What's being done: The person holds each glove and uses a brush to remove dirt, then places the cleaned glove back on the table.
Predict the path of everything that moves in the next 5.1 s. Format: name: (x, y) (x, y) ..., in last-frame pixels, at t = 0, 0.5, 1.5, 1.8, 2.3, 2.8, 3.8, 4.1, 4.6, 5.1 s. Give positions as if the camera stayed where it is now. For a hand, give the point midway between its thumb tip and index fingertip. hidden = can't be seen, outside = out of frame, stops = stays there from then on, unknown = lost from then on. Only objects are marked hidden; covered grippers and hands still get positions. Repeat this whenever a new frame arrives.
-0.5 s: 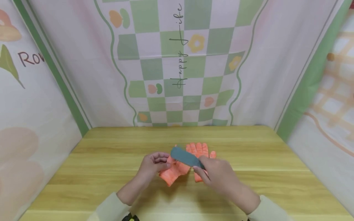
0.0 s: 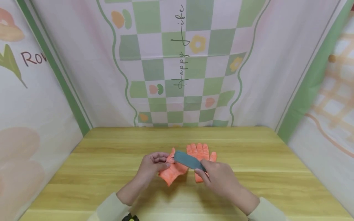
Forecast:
grey-blue cleaning brush: (191, 162) (198, 161) (187, 162) (189, 162) (199, 160) (188, 161) (195, 158) (188, 162) (190, 161) (197, 157)
right hand: (206, 171) (212, 170) (202, 170) (202, 170) (212, 168) (203, 170) (209, 168) (202, 170) (204, 170) (211, 166)

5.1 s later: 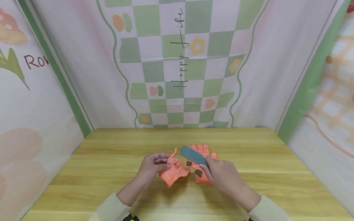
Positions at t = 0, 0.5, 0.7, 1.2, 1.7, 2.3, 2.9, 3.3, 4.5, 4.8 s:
orange knit glove: (174, 170) (175, 173) (175, 173) (175, 172) (176, 170) (176, 171) (175, 178) (176, 179) (175, 169) (173, 163)
grey-blue cleaning brush: (197, 158) (187, 163) (187, 163) (191, 165) (195, 159) (192, 162) (188, 166) (188, 168) (194, 164) (198, 158)
left hand: (178, 161) (180, 162) (180, 161) (179, 162) (179, 161) (180, 162) (181, 170) (182, 172) (180, 162) (177, 159)
right hand: (211, 167) (202, 172) (202, 172) (206, 173) (209, 169) (206, 172) (202, 174) (202, 176) (208, 173) (212, 168)

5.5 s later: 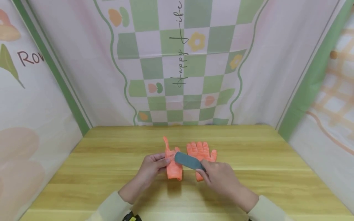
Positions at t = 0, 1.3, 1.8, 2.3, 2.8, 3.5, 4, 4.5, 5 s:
grey-blue cleaning brush: (192, 163) (201, 161) (191, 162) (202, 161) (191, 158) (192, 161) (202, 151) (189, 161) (193, 164)
right hand: (207, 171) (214, 170) (206, 171) (215, 170) (206, 168) (205, 169) (215, 162) (203, 170) (207, 173)

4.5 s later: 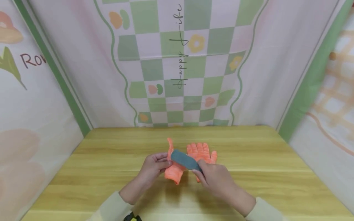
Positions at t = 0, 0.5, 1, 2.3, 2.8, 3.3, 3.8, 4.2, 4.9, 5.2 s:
orange knit glove: (175, 166) (174, 166) (174, 161) (174, 164) (174, 160) (177, 162) (181, 166) (183, 167) stops
grey-blue cleaning brush: (189, 162) (193, 165) (198, 157) (197, 163) (201, 155) (196, 149) (191, 148) (190, 148) stops
left hand: (180, 159) (180, 159) (178, 156) (178, 156) (177, 154) (181, 156) (186, 158) (189, 159) (190, 160) (192, 160)
right hand: (203, 171) (207, 174) (212, 168) (211, 172) (214, 166) (206, 161) (198, 159) (195, 159) (194, 160) (192, 161)

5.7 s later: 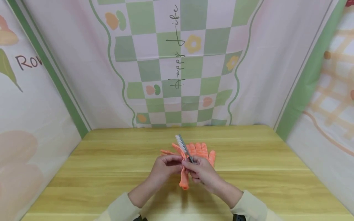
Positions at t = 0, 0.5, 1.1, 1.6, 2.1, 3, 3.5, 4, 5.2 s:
orange knit glove: (183, 166) (186, 164) (185, 156) (184, 154) (184, 154) (178, 159) (178, 159) (176, 162) (173, 162)
grey-blue cleaning brush: (186, 151) (189, 150) (193, 147) (196, 147) (197, 149) (206, 149) (195, 146) (184, 157) (197, 163)
left hand: (192, 163) (191, 163) (191, 165) (190, 159) (184, 157) (177, 154) (176, 154) (176, 157) (174, 157)
right hand: (190, 163) (196, 161) (199, 157) (202, 158) (202, 159) (211, 152) (206, 158) (195, 167) (209, 172)

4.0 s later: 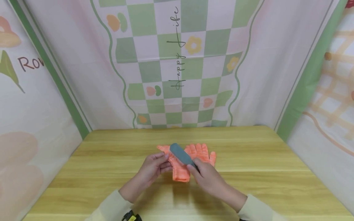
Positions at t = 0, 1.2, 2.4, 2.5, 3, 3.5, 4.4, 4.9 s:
grey-blue cleaning brush: (185, 158) (197, 164) (185, 162) (186, 163) (191, 164) (196, 159) (184, 162) (193, 165)
right hand: (196, 168) (210, 173) (198, 172) (198, 172) (205, 174) (207, 169) (196, 172) (205, 175)

